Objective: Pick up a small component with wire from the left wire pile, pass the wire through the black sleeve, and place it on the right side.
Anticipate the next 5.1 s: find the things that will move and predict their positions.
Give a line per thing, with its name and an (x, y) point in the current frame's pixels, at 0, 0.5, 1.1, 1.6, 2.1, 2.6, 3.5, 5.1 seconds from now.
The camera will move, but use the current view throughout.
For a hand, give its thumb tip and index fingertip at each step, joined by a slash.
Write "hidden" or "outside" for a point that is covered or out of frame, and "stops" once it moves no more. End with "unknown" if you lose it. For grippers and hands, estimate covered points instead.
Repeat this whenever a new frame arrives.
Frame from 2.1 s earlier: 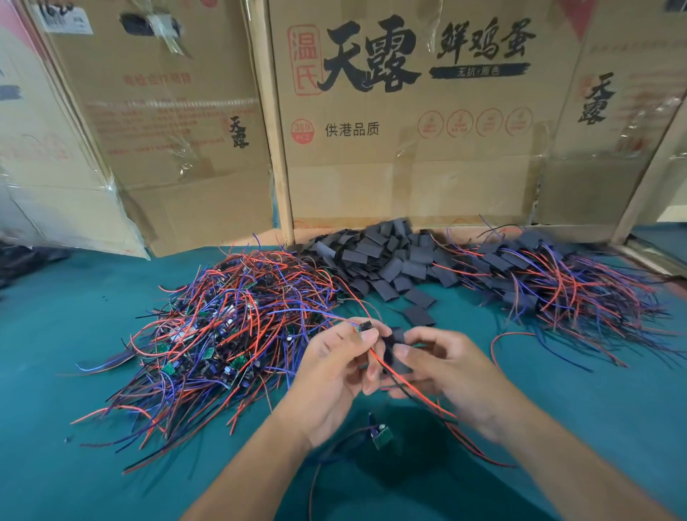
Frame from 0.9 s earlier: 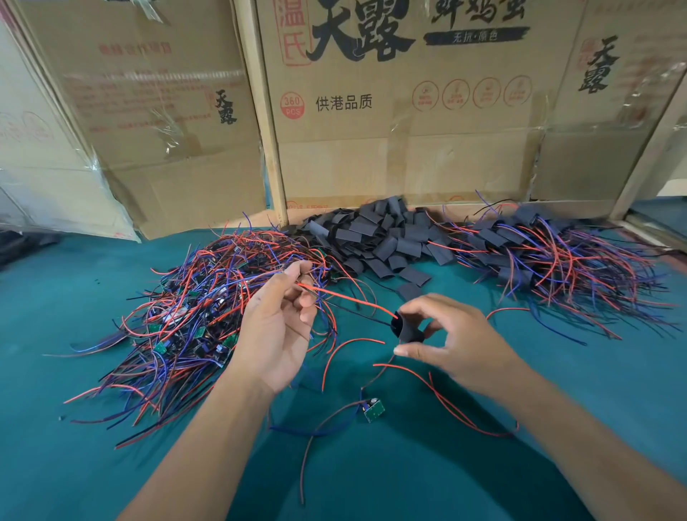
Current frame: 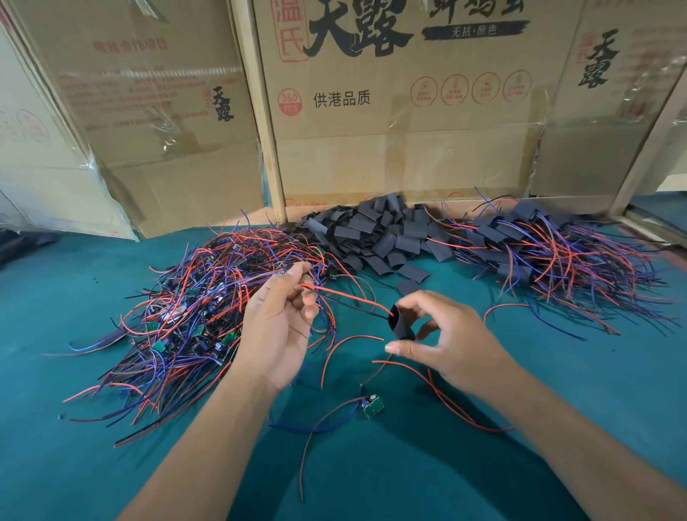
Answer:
small circuit board with colored wires: (301, 283) (349, 298) (382, 316) (379, 317) (381, 320) (382, 324) (473, 195) hidden
flat black sleeve: (401, 321) (400, 320) (405, 321) (403, 320) (402, 320) (405, 323) (483, 197) (514, 215)
left hand: (300, 271)/(310, 269) (362, 302)/(356, 309) (374, 310)/(372, 313) (375, 317)/(367, 322) (374, 321)/(367, 326) (383, 329)/(373, 333) (386, 319)/(367, 328) unknown
right hand: (386, 346)/(393, 318) (387, 340)/(394, 310) (390, 335)/(394, 303) (390, 336)/(394, 304) (390, 337)/(394, 305) (387, 338)/(389, 308) (473, 193)/(479, 193) (243, 347)/(261, 342)

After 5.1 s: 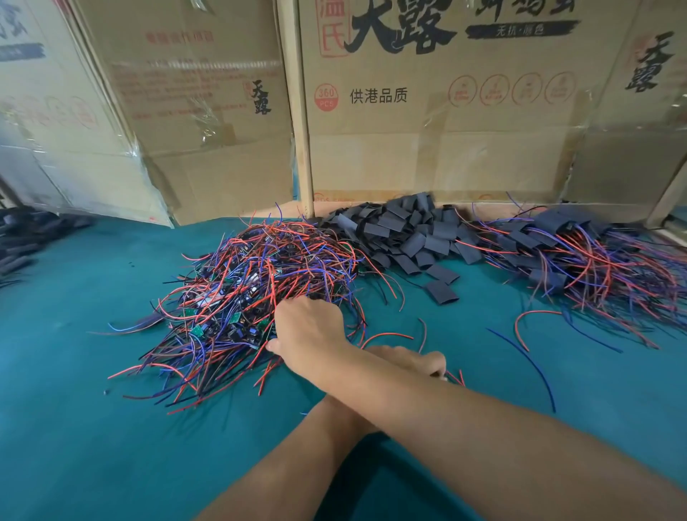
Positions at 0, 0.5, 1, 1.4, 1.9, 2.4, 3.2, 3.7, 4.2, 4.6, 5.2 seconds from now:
small circuit board with colored wires: hidden (283, 309) (304, 282) (493, 235) (425, 314) (408, 303) (343, 270) (351, 272) (386, 289) (386, 293) (416, 312)
flat black sleeve: hidden hidden hidden hidden hidden hidden hidden hidden (442, 281) (478, 307) (433, 316)
flat black sleeve: hidden hidden hidden hidden hidden hidden hidden hidden (427, 288) (473, 319) (473, 319)
right hand: (276, 337)/(296, 333) (275, 312)/(291, 307) (296, 280)/(305, 287) (489, 246)/(485, 249) (430, 327)/(431, 314) (423, 318)/(427, 318) (398, 250)/(403, 248) (418, 244)/(407, 246) (455, 293)/(444, 285) (492, 312)/(492, 313) (442, 309)/(446, 330)

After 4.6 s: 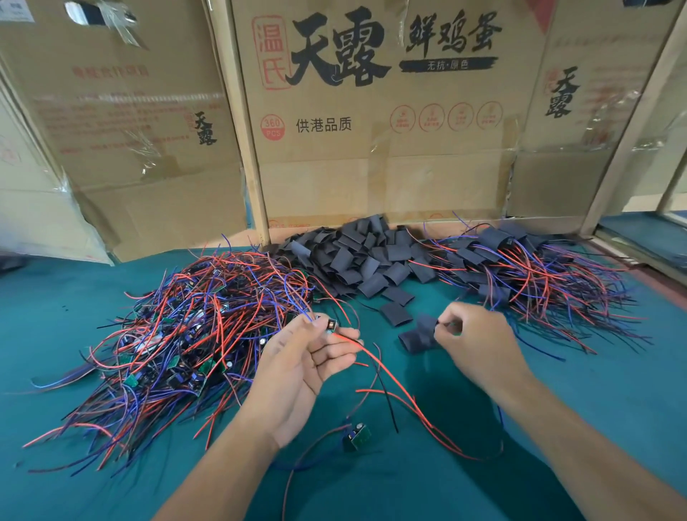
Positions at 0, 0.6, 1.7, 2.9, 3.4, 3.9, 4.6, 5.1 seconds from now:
small circuit board with colored wires: (328, 324) (354, 344) (264, 293) (309, 314) (364, 346) (364, 348) (367, 354) (378, 357)
flat black sleeve: (428, 328) (374, 346) (381, 396) (381, 374) (390, 347) (388, 347) (385, 353) (388, 356)
left hand: (324, 318)/(326, 327) (354, 340)/(361, 340) (255, 290)/(274, 290) (305, 310)/(309, 315) (358, 339)/(365, 352) (362, 342)/(355, 354) (369, 356)/(364, 357) (371, 360)/(367, 362)
right hand: (442, 331)/(442, 333) (382, 338)/(387, 359) (388, 401)/(364, 382) (385, 377)/(365, 357) (382, 361)/(375, 332) (382, 364)/(374, 331) (377, 368)/(371, 334) (388, 354)/(384, 353)

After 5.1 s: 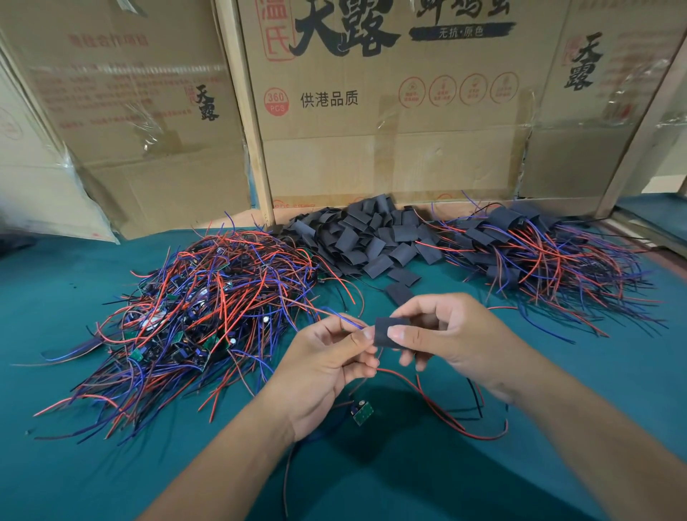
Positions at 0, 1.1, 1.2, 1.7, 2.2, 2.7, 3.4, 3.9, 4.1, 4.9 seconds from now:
small circuit board with colored wires: hidden hidden hidden hidden hidden (274, 236) (365, 302) (369, 299) (369, 315) (344, 368)
left hand: (374, 336)/(370, 338) (397, 359)/(381, 371) (406, 372)/(392, 380) (252, 325)/(248, 332) (206, 344)/(192, 344) (298, 233)/(274, 247) (377, 284)/(352, 310) (373, 325)/(370, 294) (374, 324)/(366, 307) (375, 373)/(369, 350)
right hand: (391, 330)/(388, 329) (517, 203)/(538, 225) (525, 200)/(549, 206) (413, 304)/(414, 295) (421, 315)/(419, 302) (412, 312)/(411, 307) (366, 338)/(368, 344) (386, 327)/(387, 335) (391, 338)/(394, 344) (421, 342)/(423, 334)

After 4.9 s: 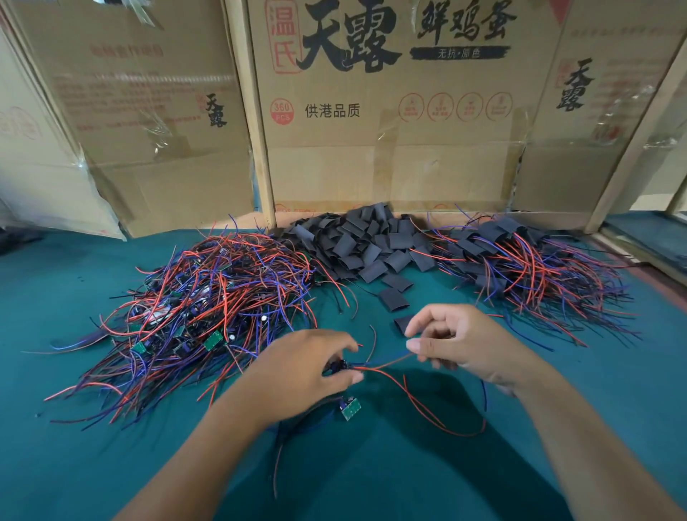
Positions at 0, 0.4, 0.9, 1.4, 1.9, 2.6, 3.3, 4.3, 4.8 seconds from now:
flat black sleeve: (406, 324) (406, 324) (406, 324) (405, 316) (362, 351) (424, 311) (421, 313) (420, 316) (394, 324)
small circuit board with colored wires: (335, 366) (349, 365) (309, 341) (306, 339) (311, 339) (308, 339) (307, 338) (303, 336) (325, 340)
left hand: (364, 373)/(359, 351) (380, 361)/(371, 373) (343, 334)/(335, 352) (342, 337)/(334, 352) (351, 343)/(345, 354) (342, 343)/(333, 351) (341, 342)/(330, 352) (331, 328)/(326, 345) (357, 333)/(351, 343)
right hand: (408, 345)/(410, 338) (399, 347)/(402, 337) (422, 323)/(416, 307) (416, 315)/(407, 313) (361, 336)/(344, 345) (423, 298)/(405, 280) (425, 288)/(405, 284) (424, 287)/(399, 287) (391, 310)/(389, 288)

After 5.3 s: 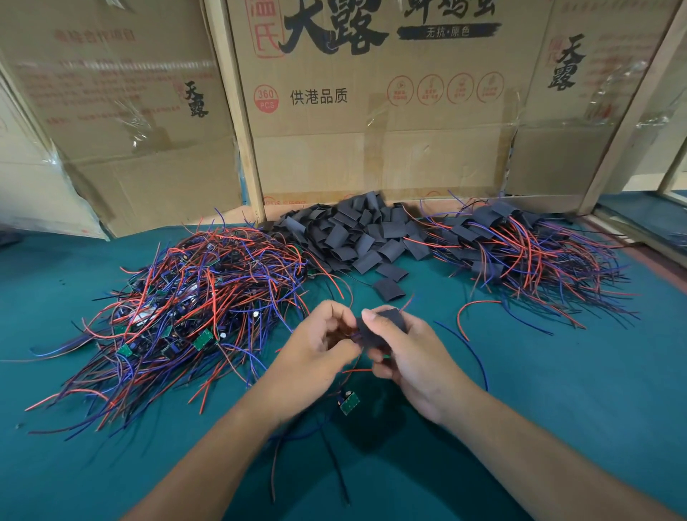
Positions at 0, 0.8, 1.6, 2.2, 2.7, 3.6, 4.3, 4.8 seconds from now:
flat black sleeve: (381, 328) (387, 319) (382, 317) (383, 316) (382, 313) (377, 319) (369, 325) (399, 293)
small circuit board with colored wires: (346, 336) (355, 333) (356, 326) (357, 327) (357, 320) (354, 329) (353, 335) (390, 294)
left hand: (356, 347)/(357, 331) (370, 347)/(349, 334) (365, 338)/(354, 331) (359, 340)/(358, 330) (350, 330)/(349, 325) (356, 331)/(352, 331) (360, 339)/(345, 324) (355, 332)/(349, 340)
right hand: (360, 315)/(366, 325) (375, 308)/(361, 318) (379, 302)/(355, 314) (377, 318)/(352, 314) (382, 316)/(353, 309) (374, 319)/(345, 315) (357, 323)/(349, 334) (397, 293)/(391, 294)

